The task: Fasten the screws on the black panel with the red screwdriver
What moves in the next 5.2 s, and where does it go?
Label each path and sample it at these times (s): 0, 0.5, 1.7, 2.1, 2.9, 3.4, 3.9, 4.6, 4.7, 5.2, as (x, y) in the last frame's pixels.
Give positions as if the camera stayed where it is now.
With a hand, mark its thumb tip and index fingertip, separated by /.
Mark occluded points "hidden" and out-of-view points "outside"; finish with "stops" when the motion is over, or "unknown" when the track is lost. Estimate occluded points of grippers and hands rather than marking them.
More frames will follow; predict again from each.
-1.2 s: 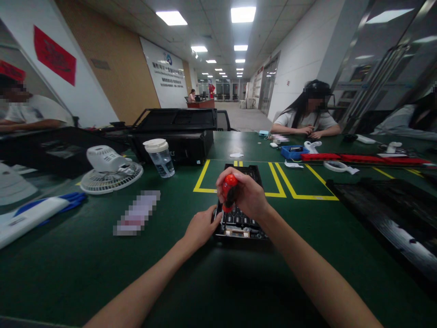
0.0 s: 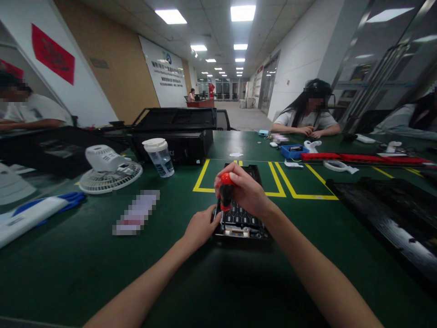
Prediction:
right hand: (231, 176)/(224, 177) (230, 176)/(228, 178) (231, 177)/(233, 179) (228, 181)/(232, 180) (223, 179)/(228, 181) (224, 178)/(230, 180) (222, 181)/(232, 185) (226, 176)/(237, 176) (226, 176)/(236, 175) (228, 182)/(225, 184)

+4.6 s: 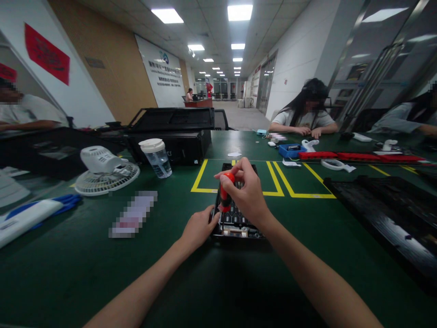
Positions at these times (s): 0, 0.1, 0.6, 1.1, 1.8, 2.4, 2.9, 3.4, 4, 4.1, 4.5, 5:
right hand: (222, 176)/(233, 176) (221, 176)/(232, 175) (223, 183)/(221, 185) (229, 176)/(219, 184) (230, 175)/(222, 180) (229, 176)/(220, 178) (227, 177)/(221, 178) (226, 178)/(227, 178) (226, 179)/(229, 178) (227, 179)/(230, 178) (227, 179)/(231, 179) (224, 181)/(232, 181)

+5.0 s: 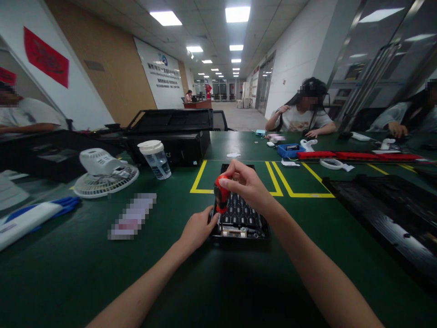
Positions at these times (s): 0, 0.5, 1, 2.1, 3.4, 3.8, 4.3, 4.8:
right hand: (221, 181)/(229, 182) (218, 184)/(230, 181) (215, 187)/(224, 181) (217, 181)/(229, 178) (225, 178)/(220, 184) (229, 175)/(219, 182) (228, 177)/(219, 181) (228, 178)/(221, 179)

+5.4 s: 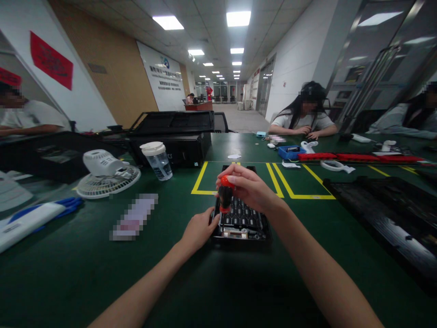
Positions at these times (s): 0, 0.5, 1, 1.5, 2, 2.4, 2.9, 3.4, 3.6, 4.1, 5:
right hand: (228, 178)/(225, 178) (228, 181)/(226, 180) (229, 180)/(231, 179) (229, 180)/(233, 180) (228, 177)/(234, 180) (226, 176)/(233, 181) (224, 178)/(234, 181) (224, 177)/(234, 183) (224, 178)/(235, 184) (224, 179)/(237, 186) (228, 177)/(225, 177)

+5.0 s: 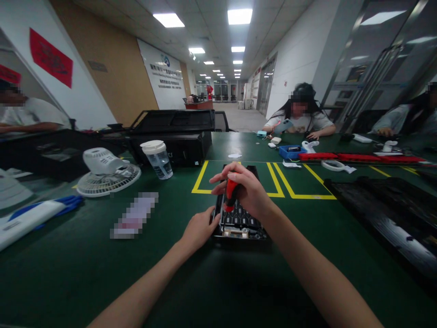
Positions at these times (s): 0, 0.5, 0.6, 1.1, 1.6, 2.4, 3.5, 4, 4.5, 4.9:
red and black screwdriver: (230, 196) (227, 199) (227, 199) (225, 199) stops
right hand: (230, 176)/(227, 176) (229, 178)/(222, 187) (233, 175)/(222, 185) (231, 178)/(219, 182) (229, 178)/(219, 181) (227, 180)/(218, 179) (225, 181)/(220, 180) (223, 181)/(223, 180) (223, 183)/(224, 182) (224, 183)/(226, 183)

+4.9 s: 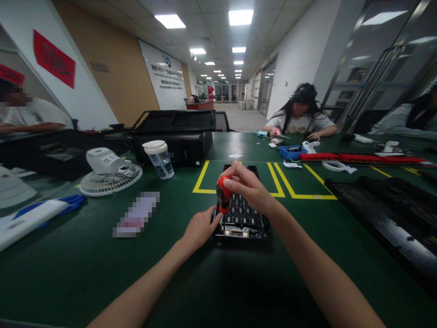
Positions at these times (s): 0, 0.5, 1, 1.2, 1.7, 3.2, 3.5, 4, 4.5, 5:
right hand: (226, 182)/(228, 182) (226, 181)/(228, 182) (226, 181)/(229, 181) (227, 180)/(228, 180) (226, 178)/(231, 180) (222, 182)/(224, 177) (228, 178)/(219, 173) (236, 172)/(222, 177) (232, 174)/(226, 176) (231, 176)/(226, 176)

